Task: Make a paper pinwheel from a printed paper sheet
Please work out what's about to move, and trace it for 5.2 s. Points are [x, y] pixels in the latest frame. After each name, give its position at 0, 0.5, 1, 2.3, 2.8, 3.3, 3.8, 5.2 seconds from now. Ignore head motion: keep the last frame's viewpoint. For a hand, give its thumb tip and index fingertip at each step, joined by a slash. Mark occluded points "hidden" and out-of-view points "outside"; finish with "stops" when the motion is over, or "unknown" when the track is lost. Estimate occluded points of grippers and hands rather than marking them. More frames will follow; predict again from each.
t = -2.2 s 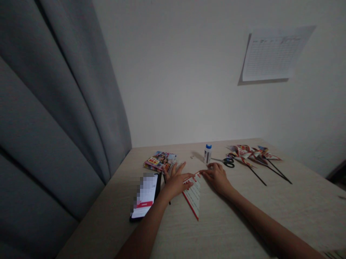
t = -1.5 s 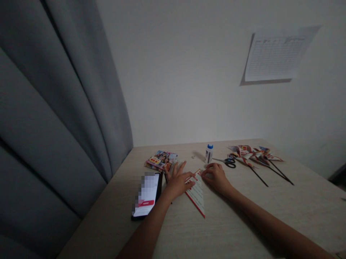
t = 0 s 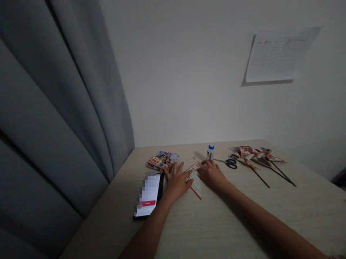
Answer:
right hand: [200, 175]/[198, 171] [201, 183]/[198, 175] [201, 190]/[197, 177] [202, 200]/[198, 176] [201, 203]/[198, 177] [203, 182]/[200, 180] [203, 180]/[201, 179] [208, 169]/[206, 169]

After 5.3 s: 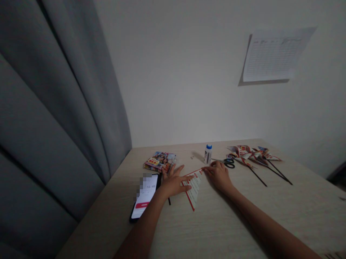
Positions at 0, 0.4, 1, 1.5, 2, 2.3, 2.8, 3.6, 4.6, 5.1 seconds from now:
colorful printed paper square: [193, 184] [193, 184] [192, 180] [190, 177] [190, 176] [190, 176] [191, 176] stops
left hand: [191, 189]/[192, 177] [191, 189]/[192, 177] [193, 182]/[187, 171] [187, 188]/[187, 177] [187, 185]/[188, 179] [186, 185]/[188, 178] [187, 185]/[188, 180] [187, 182]/[183, 164] [188, 184]/[188, 177] [187, 185]/[189, 174]
right hand: [205, 169]/[204, 169] [206, 169]/[204, 167] [200, 180]/[197, 174] [203, 181]/[197, 178] [201, 183]/[197, 181] [198, 187]/[197, 182] [198, 186]/[195, 182] [202, 174]/[201, 175] [205, 178]/[203, 173] [224, 164]/[221, 161]

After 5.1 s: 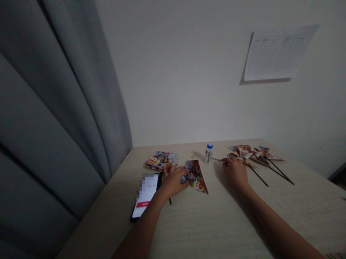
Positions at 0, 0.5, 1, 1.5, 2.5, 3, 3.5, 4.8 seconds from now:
colorful printed paper square: [194, 176] [195, 176] [196, 176] [195, 176] [195, 174] [195, 174] [194, 168] [190, 158]
black-handled scissors: [225, 162] [225, 163] [224, 169] [224, 170] [209, 167] [207, 169] [207, 167] [203, 161]
left hand: [188, 184]/[190, 174] [194, 183]/[196, 171] [196, 186]/[198, 175] [194, 185]/[196, 175] [196, 184]/[197, 173] [196, 184]/[197, 173] [188, 175]/[185, 170] [194, 172]/[193, 172]
right hand: [225, 164]/[222, 161] [231, 165]/[230, 165] [227, 171]/[228, 167] [231, 176]/[225, 170] [210, 171]/[208, 166] [208, 174]/[205, 166] [208, 170]/[207, 163] [201, 164]/[203, 158]

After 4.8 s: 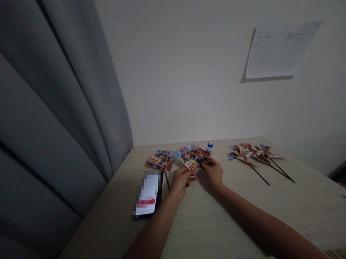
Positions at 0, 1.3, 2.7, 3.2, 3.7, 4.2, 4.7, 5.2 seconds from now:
colorful printed paper square: [191, 157] [180, 153] [179, 152] stops
black-handled scissors: [204, 160] [204, 177] hidden hidden hidden [200, 181] stops
left hand: [195, 171]/[194, 170] [188, 165]/[185, 166] stops
right hand: [202, 162]/[204, 157] [203, 180]/[202, 180] unknown

